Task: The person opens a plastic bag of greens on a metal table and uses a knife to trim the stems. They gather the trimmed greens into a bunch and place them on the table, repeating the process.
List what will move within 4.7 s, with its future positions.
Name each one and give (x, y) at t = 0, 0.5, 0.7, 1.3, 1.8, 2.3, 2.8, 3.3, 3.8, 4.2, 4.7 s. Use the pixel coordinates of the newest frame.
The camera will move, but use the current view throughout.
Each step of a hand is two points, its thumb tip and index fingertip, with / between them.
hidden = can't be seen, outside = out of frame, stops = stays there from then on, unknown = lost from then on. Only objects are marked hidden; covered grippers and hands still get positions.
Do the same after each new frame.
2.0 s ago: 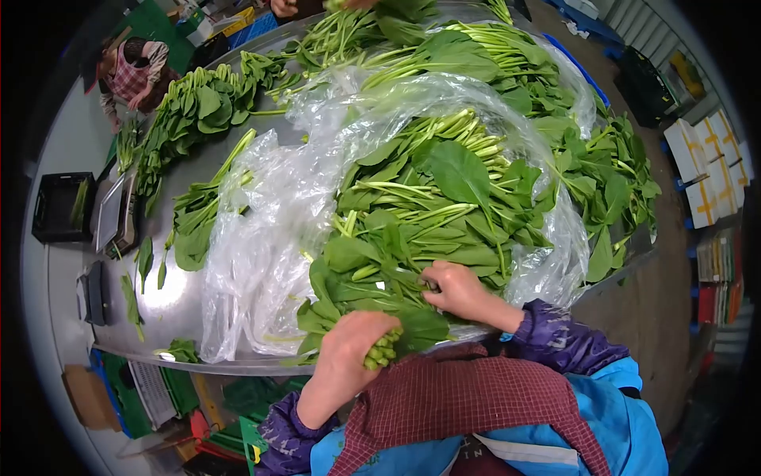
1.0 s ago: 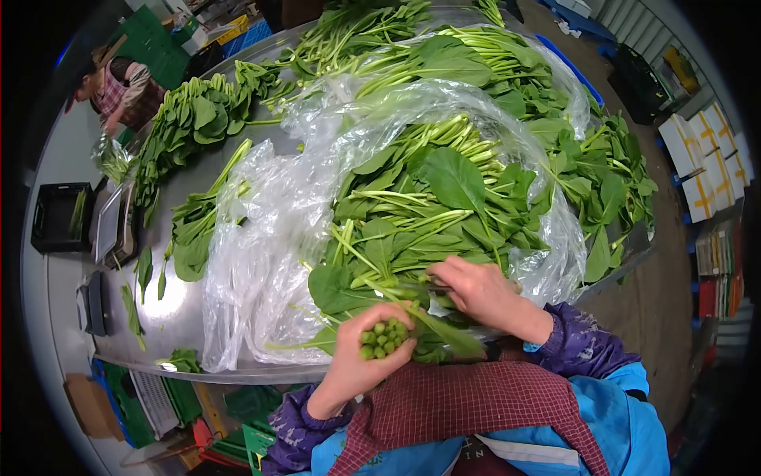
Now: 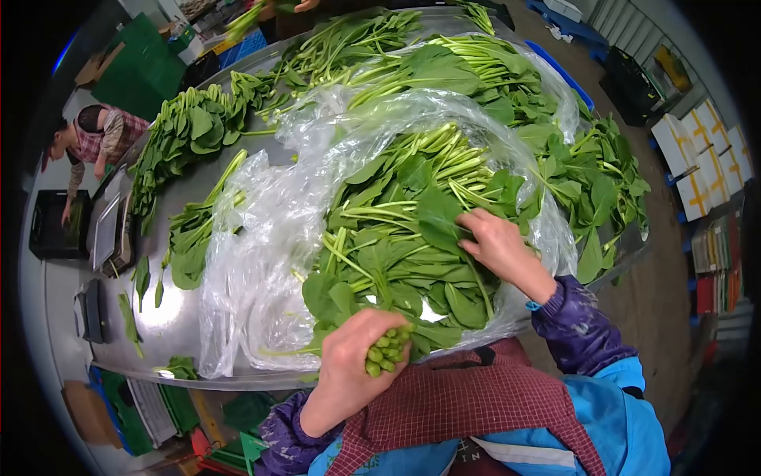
curved knife: (464, 230) (523, 207) (528, 214) (538, 238) (503, 278) (555, 262) (470, 273) (514, 261) (528, 249) (568, 210) (575, 211)
bunch of trimmed greens: (386, 346) (405, 330) (398, 327) (430, 325) (373, 313) (404, 349) (428, 325) (440, 322) (412, 292) (164, 361) (192, 380)
large green leaf with stalk: (441, 221) (490, 215) (550, 192) (546, 210) stops
left hand: (402, 345)/(401, 324) (411, 322)/(414, 301) (414, 327)/(412, 305) (442, 326)/(451, 299) (400, 307)/(393, 285) (432, 341)/(441, 325) (462, 334)/(462, 306) (465, 342)/(474, 310) (402, 305)/(397, 275) (134, 349)/(119, 340) (208, 339)/(187, 335)
right hand: (468, 238)/(466, 219) (517, 228)/(517, 213) (523, 232)/(527, 212) (488, 270)/(489, 265) (498, 297)/(504, 290) (525, 279)/(527, 291) (481, 275)/(474, 261) (480, 294)/(463, 270) (481, 255)/(495, 257) (537, 206)/(552, 213) (547, 238)/(557, 239)

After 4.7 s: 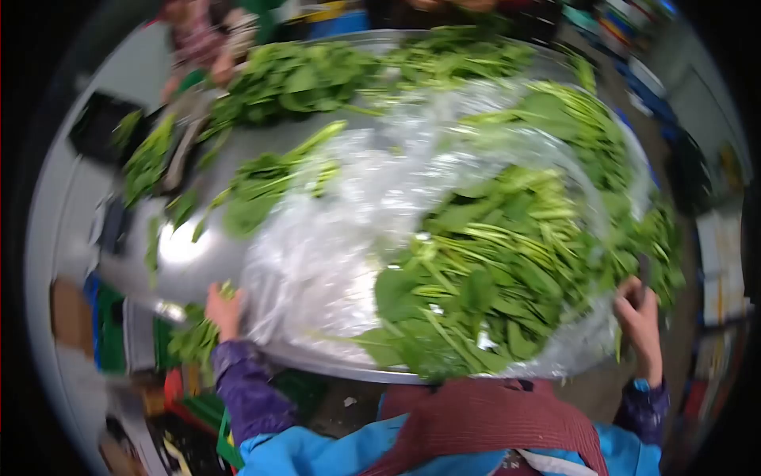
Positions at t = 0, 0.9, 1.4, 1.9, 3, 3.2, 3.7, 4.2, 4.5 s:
curved knife: (642, 283) (474, 361) (518, 314) (444, 318) (477, 283) (462, 288) (481, 284) (511, 304) (511, 317)
bunch of trimmed greens: (204, 328) (222, 335) stops
bunch of trimmed greens: hidden hidden (412, 332) (430, 348) (433, 345) (435, 346) (400, 332) (383, 339) (444, 346)
left hand: (239, 295)/(218, 283) (416, 302)/(414, 294) (412, 306)/(405, 295) (421, 326)/(425, 314) (418, 309)/(424, 298) (429, 307)/(431, 300) (344, 311)/(341, 299) (305, 301)/(314, 288) (436, 310)/(436, 311)
right hand: (615, 299)/(621, 303) (479, 372)/(473, 353) (510, 340)/(498, 349) (459, 324)/(455, 310) (457, 318)/(466, 328) (454, 319)/(458, 320) (478, 290)/(479, 286) (501, 312)/(508, 304) (488, 333)/(496, 325)

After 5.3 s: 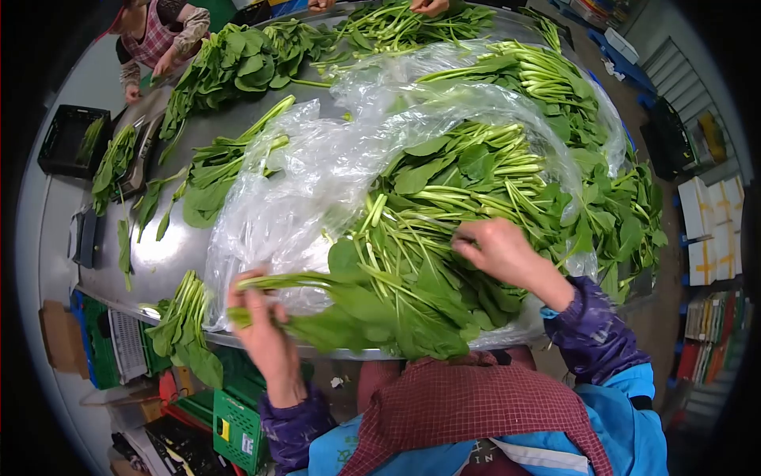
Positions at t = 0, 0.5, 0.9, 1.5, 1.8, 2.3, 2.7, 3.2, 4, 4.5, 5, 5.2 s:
curved knife: (464, 242) (424, 302) (459, 252) (414, 262) (407, 240) (409, 238) (415, 255) (404, 292) (403, 243) (403, 248) (389, 250) (406, 264)
bunch of trimmed greens: (315, 309) (265, 326) (323, 333) (379, 319) (369, 320) (309, 303) (332, 333) (367, 314) (355, 313) (372, 316) (286, 348) (282, 347)
left hand: (255, 286)/(257, 274) (198, 304)/(203, 287) (298, 289)/(302, 283) (374, 276)/(370, 269) (374, 286)/(369, 279) (322, 277)/(303, 254) (323, 286)/(334, 282) (368, 275)/(364, 269) (354, 277)/(350, 267) (346, 278)/(354, 265) (225, 307)/(233, 292) (221, 307)/(228, 293)
right hand: (459, 249)/(462, 237) (430, 314)/(421, 292) (451, 267)/(454, 251) (434, 268)/(426, 251) (423, 253)/(416, 241) (410, 276)/(423, 267) (421, 271)/(426, 255) (415, 304)/(415, 285) (400, 290)/(404, 276) (402, 287)/(404, 277) (392, 288)/(388, 252) (436, 271)/(417, 230)

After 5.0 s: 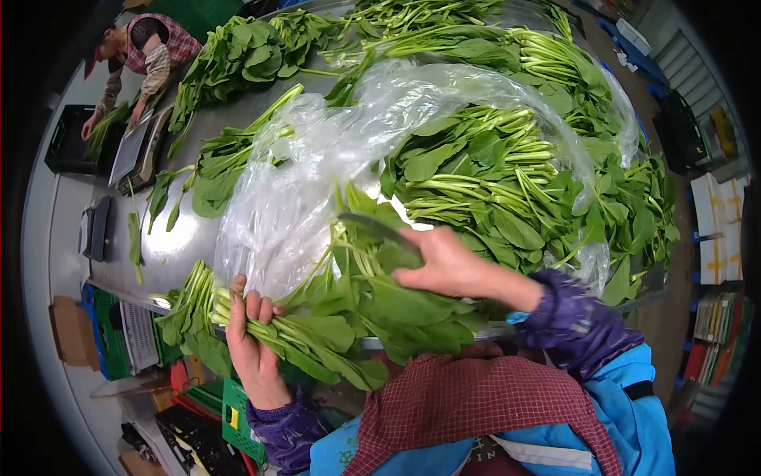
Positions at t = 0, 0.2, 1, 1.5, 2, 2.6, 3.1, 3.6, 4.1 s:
curved knife: (396, 237) (411, 250) (380, 293) (421, 275) (361, 259) (382, 236) (377, 270) (420, 257) (553, 186)
bunch of trimmed greens: (291, 336) (287, 334) (254, 357) (332, 317) (350, 318) (323, 316) (360, 315) (296, 300) (303, 294)
left hand: (230, 295)/(239, 279) (227, 295)/(234, 280) (242, 316)/(245, 306) (333, 279)/(332, 276) (352, 290)/(351, 277) (338, 293)/(337, 271) (372, 279)/(364, 267) (240, 270)/(245, 256) (216, 267)/(226, 253)
right hand: (398, 276)/(395, 239) (442, 259)/(423, 216) (395, 299)/(398, 284) (403, 289)/(406, 277) (388, 250)/(387, 242) (384, 291)/(391, 274) (376, 307)/(384, 272) (433, 289)/(428, 246) (535, 218)/(539, 202)

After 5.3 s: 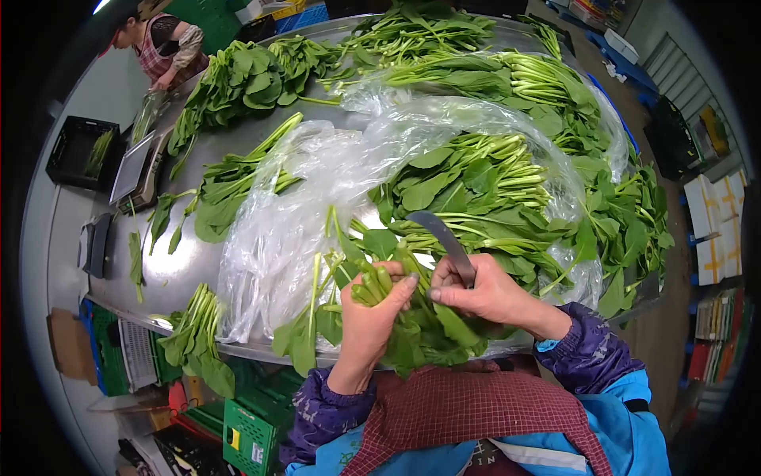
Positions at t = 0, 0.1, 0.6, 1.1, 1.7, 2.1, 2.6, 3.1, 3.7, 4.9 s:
curved knife: (453, 248) (439, 255) (442, 282) (510, 237) (422, 272) (433, 256) (416, 273) (457, 219) (442, 246) (465, 235)
bunch of trimmed greens: (392, 309) (392, 311) (380, 315) (379, 327) (403, 318) (399, 311) (393, 320) (350, 319) (384, 305) (251, 335)
left hand: (411, 278)/(404, 265) (409, 279)/(402, 269) (365, 288)/(357, 266) (347, 294)/(341, 288) (419, 286)/(411, 280) (402, 283)/(394, 273) (410, 302)/(399, 286) (328, 288)/(318, 275) (383, 269)/(375, 262) (184, 311)/(183, 293)
right hand: (435, 290)/(440, 288) (437, 280)/(440, 271) (454, 286)/(457, 281) (495, 268)/(501, 251) (443, 267)/(438, 256) (423, 298)/(423, 276) (409, 314)/(423, 291) (453, 237)/(458, 217) (426, 285)/(419, 271) (467, 262)/(472, 247)

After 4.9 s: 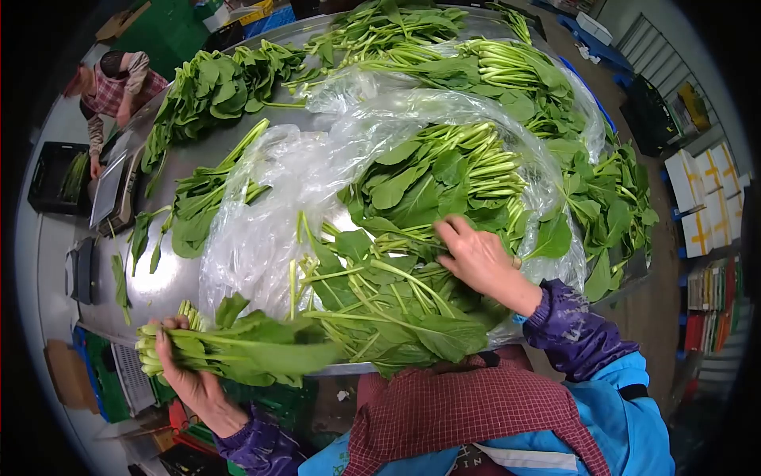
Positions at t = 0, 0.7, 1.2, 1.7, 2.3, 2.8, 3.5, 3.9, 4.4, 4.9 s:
curved knife: (438, 230) (413, 341) (445, 247) (415, 329) (482, 133) (446, 254) (471, 233) (441, 257) (437, 272) (453, 250)
bunch of trimmed greens: (232, 350) (253, 356) (281, 361) (297, 360) (302, 350) (309, 341) (428, 322) (398, 302) stops
left hand: (165, 333)/(162, 314) (203, 333)/(193, 315) (259, 332)/(250, 324) (263, 322)/(251, 312) (270, 313)/(258, 304) (278, 306)/(264, 297) (423, 310)/(433, 287) (414, 290)/(405, 269) (426, 285)/(415, 278) (423, 289)/(414, 272)
right hand: (442, 257)/(446, 241) (426, 347)/(416, 331) (432, 283)/(429, 279) (420, 342)/(410, 309) (491, 151)/(487, 133) (449, 265)/(455, 254) (454, 282)/(453, 268) (453, 277)/(445, 262) (460, 264)/(444, 244) (455, 269)/(451, 252)

